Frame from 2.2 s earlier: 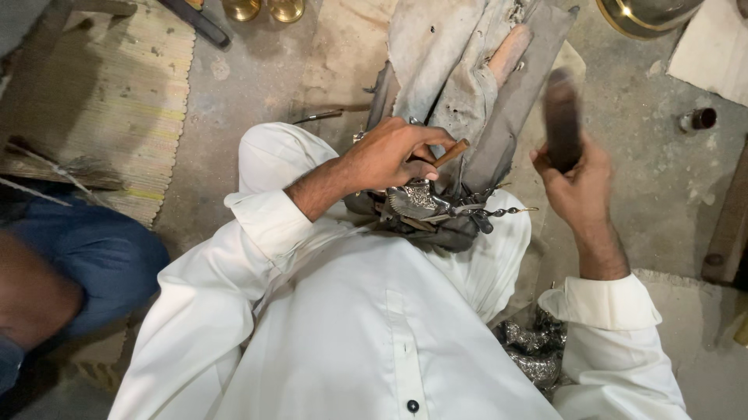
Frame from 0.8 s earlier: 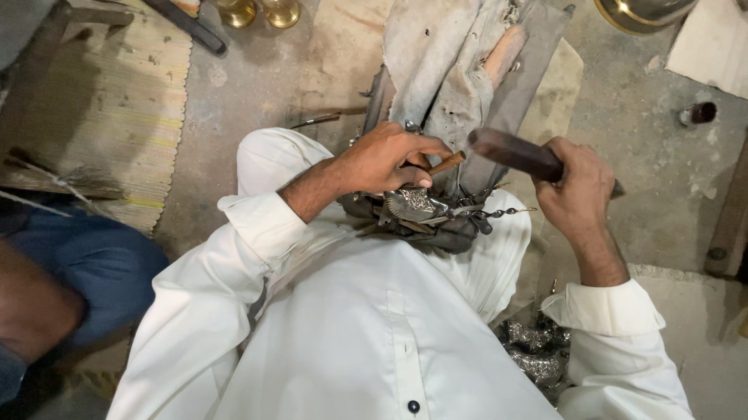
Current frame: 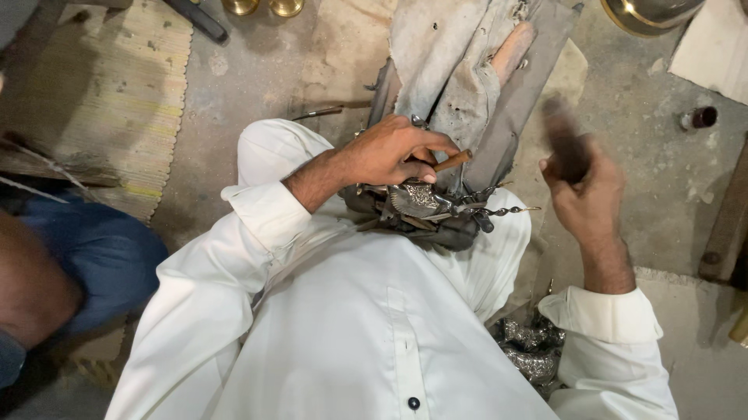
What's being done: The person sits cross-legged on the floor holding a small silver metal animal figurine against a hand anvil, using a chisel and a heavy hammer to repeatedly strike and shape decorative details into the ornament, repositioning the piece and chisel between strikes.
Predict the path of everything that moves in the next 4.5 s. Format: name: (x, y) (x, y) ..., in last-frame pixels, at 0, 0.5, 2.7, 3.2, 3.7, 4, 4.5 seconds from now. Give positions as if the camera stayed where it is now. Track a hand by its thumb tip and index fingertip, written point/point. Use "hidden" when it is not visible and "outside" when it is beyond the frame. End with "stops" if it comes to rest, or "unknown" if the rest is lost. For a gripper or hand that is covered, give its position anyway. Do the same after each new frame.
small brown chisel: (451, 162) (451, 162) (386, 146) (382, 147) (351, 132) stops
dark wooden bar mallet: (569, 148) (552, 169) hidden hidden hidden hidden hidden
engraved silver deer figurine: (418, 197) (418, 197) (418, 197) (418, 197) (412, 172) (414, 169) (420, 169)
left hand: (436, 179)/(461, 151) (433, 182)/(460, 151) (393, 170)/(392, 141) (389, 169)/(387, 142) (364, 150)/(356, 125) stops
right hand: (544, 164)/(562, 156) (552, 175)/(552, 160) outside (567, 326)/(569, 324) (431, 258)/(452, 254) (418, 238)/(429, 237) (427, 254)/(446, 252)

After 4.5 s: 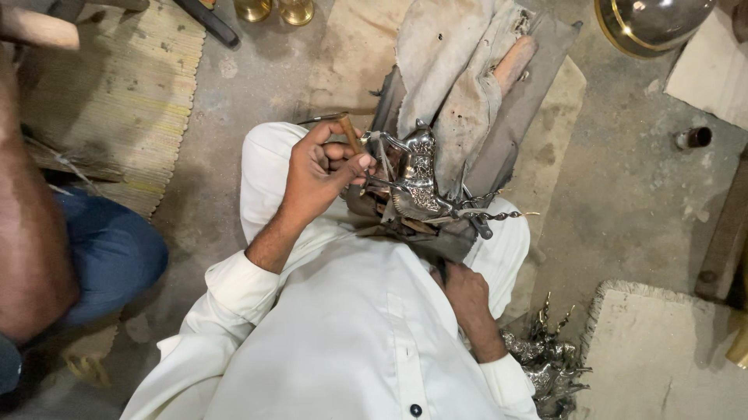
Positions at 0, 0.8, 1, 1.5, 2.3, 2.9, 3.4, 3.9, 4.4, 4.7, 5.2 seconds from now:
small brown chisel: (353, 136) (400, 147) (405, 149) (414, 149) stops
dark wooden bar mallet: hidden (610, 247) (636, 197) (525, 142) (574, 103) (573, 112) (574, 101) (547, 78) (559, 90) (575, 101) (573, 96)
left hand: (366, 157)/(358, 133) (412, 162)/(398, 141) (419, 160)/(405, 140) (421, 161)/(407, 142) (427, 158)/(408, 151) (424, 163)/(409, 150) (420, 167)/(411, 141) (426, 170)/(410, 146) (426, 168)/(404, 148) (430, 169)/(411, 145) (429, 171)/(410, 146)
right hand: (422, 262)/(441, 261) (606, 251)/(586, 230) (586, 220)/(589, 195) (527, 161)/(534, 124) (568, 106)/(557, 77) (567, 111)/(551, 93) (568, 104)/(553, 82) (549, 94)/(549, 62) (551, 103)/(534, 81) (554, 101)/(531, 77) (554, 95)/(530, 67)

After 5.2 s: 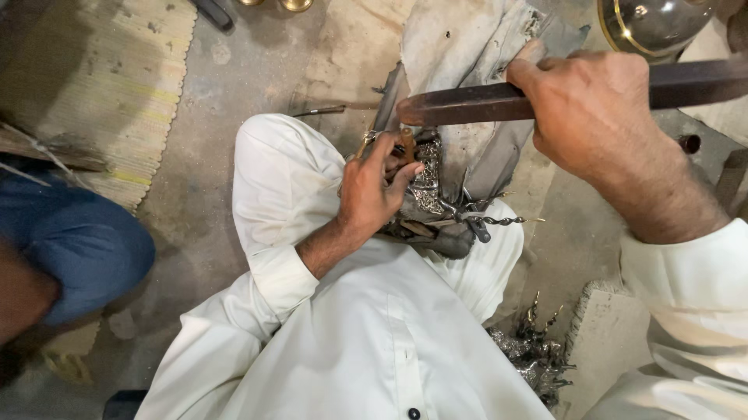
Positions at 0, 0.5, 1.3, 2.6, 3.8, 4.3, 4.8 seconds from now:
small brown chisel: (408, 146) (406, 147) (447, 160) (449, 178) (442, 147) stops
dark wooden bar mallet: (567, 96) (567, 89) (520, 222) (500, 230) (543, 197) (548, 174) (550, 161)
left hand: (421, 165)/(404, 139) (418, 166)/(402, 138) (432, 181)/(452, 152) (427, 178)/(452, 169) (432, 174)/(444, 139) (431, 172)/(442, 142) (426, 177)/(441, 144)
right hand: (549, 94)/(527, 65) (544, 96)/(531, 76) (489, 248)/(502, 226) (500, 253)/(519, 230) (524, 223)/(544, 200) (548, 188)/(547, 151) (545, 182)/(555, 159)

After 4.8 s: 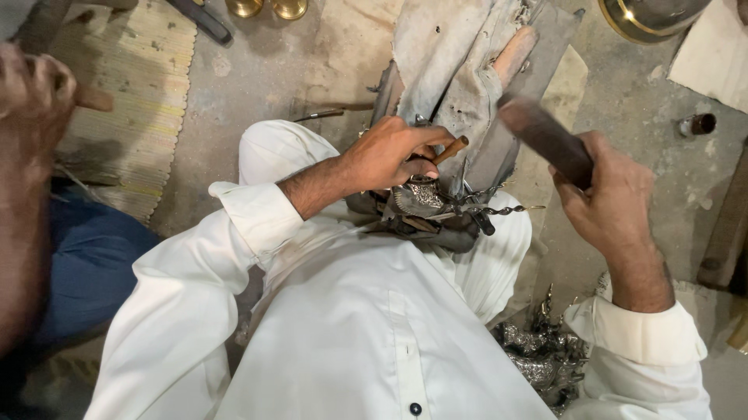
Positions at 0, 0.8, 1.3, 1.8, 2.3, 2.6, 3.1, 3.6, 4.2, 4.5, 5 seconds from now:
small brown chisel: (450, 150) (447, 132) (453, 145) (452, 146) (453, 149) (454, 151) (453, 135) (457, 147) stops
dark wooden bar mallet: (561, 152) (554, 164) (555, 138) (550, 158) (552, 155) (560, 146) (552, 158) (553, 153) (547, 155) (551, 150) (572, 133)
left hand: (434, 175)/(448, 141) (438, 157)/(448, 121) (441, 172)/(453, 136) (439, 173)/(450, 141) (439, 175)/(454, 142) (438, 174)/(456, 141) (441, 163)/(453, 127) (442, 174)/(457, 141) stops
right hand: (557, 174)/(566, 149) (551, 184)/(560, 157) (542, 164)/(554, 148) (548, 165)/(555, 150) (548, 164)/(563, 152) (551, 169)/(560, 154) (547, 174)/(556, 154) (550, 161)/(557, 145) (541, 161)/(552, 146) (539, 158)/(554, 145) (545, 163)/(562, 149)

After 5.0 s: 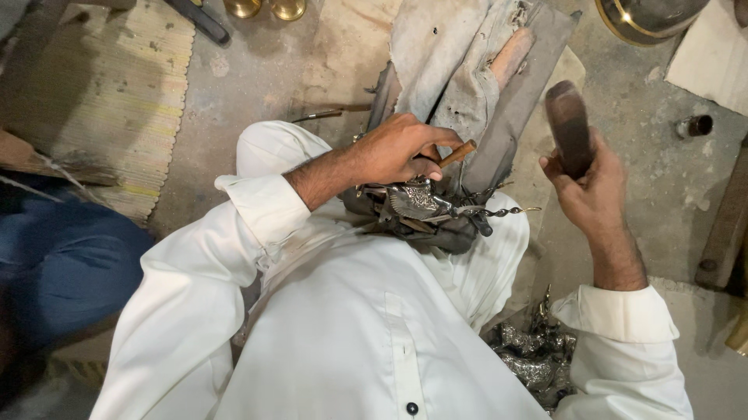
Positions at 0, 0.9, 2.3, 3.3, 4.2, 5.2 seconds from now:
small brown chisel: (457, 154) (453, 145) (447, 142) (449, 143) (439, 139) (444, 140)
dark wooden bar mallet: (572, 135) (540, 151) (536, 136) (552, 146) (539, 116) (562, 129)
left hand: (439, 179)/(459, 147) (441, 173)/(451, 141) (441, 169)/(446, 134) (441, 172)/(449, 138) (439, 166)/(435, 131) (441, 167)/(440, 133)
right hand: (544, 166)/(561, 152) (537, 164)/(548, 145) (529, 152)/(546, 139) (547, 158)/(555, 136) (536, 141)/(543, 121) (552, 142)/(555, 122)

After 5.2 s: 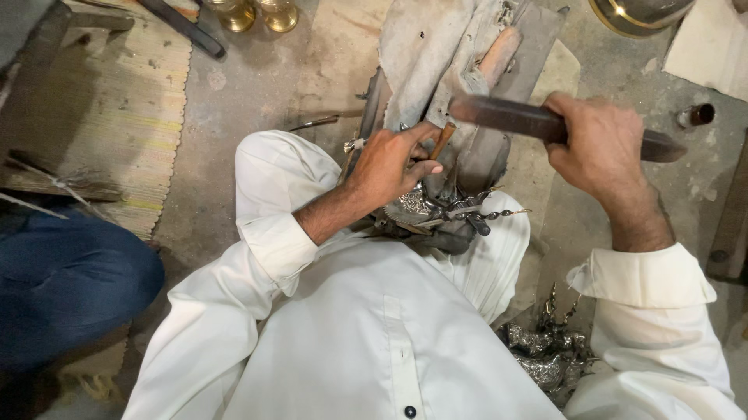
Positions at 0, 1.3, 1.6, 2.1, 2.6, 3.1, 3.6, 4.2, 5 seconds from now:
small brown chisel: (442, 142) (342, 142) (367, 131) (423, 118) (421, 123) (426, 124) (427, 127) (434, 127) (437, 127)
dark wooden bar mallet: (559, 126) (510, 247) (519, 240) (570, 212) (544, 87) (537, 88) (547, 104) (554, 62) (556, 106)
engraved silver deer figurine: (414, 199) (410, 183) (410, 175) (411, 185) stops
left hand: (441, 169)/(437, 136) (355, 163)/(349, 137) (377, 155)/(374, 127) (429, 140)/(424, 107) (424, 146)/(417, 113) (430, 147)/(423, 114) (431, 149)/(424, 118) (434, 152)/(431, 116) (434, 152)/(436, 115)
right hand: (550, 139)/(552, 120) (488, 230)/(492, 237) (491, 216)/(496, 227) (549, 201)/(550, 187) (533, 112)/(552, 107) (541, 100)/(550, 92) (546, 114)/(545, 101) (539, 102)/(557, 89) (562, 112)/(563, 107)

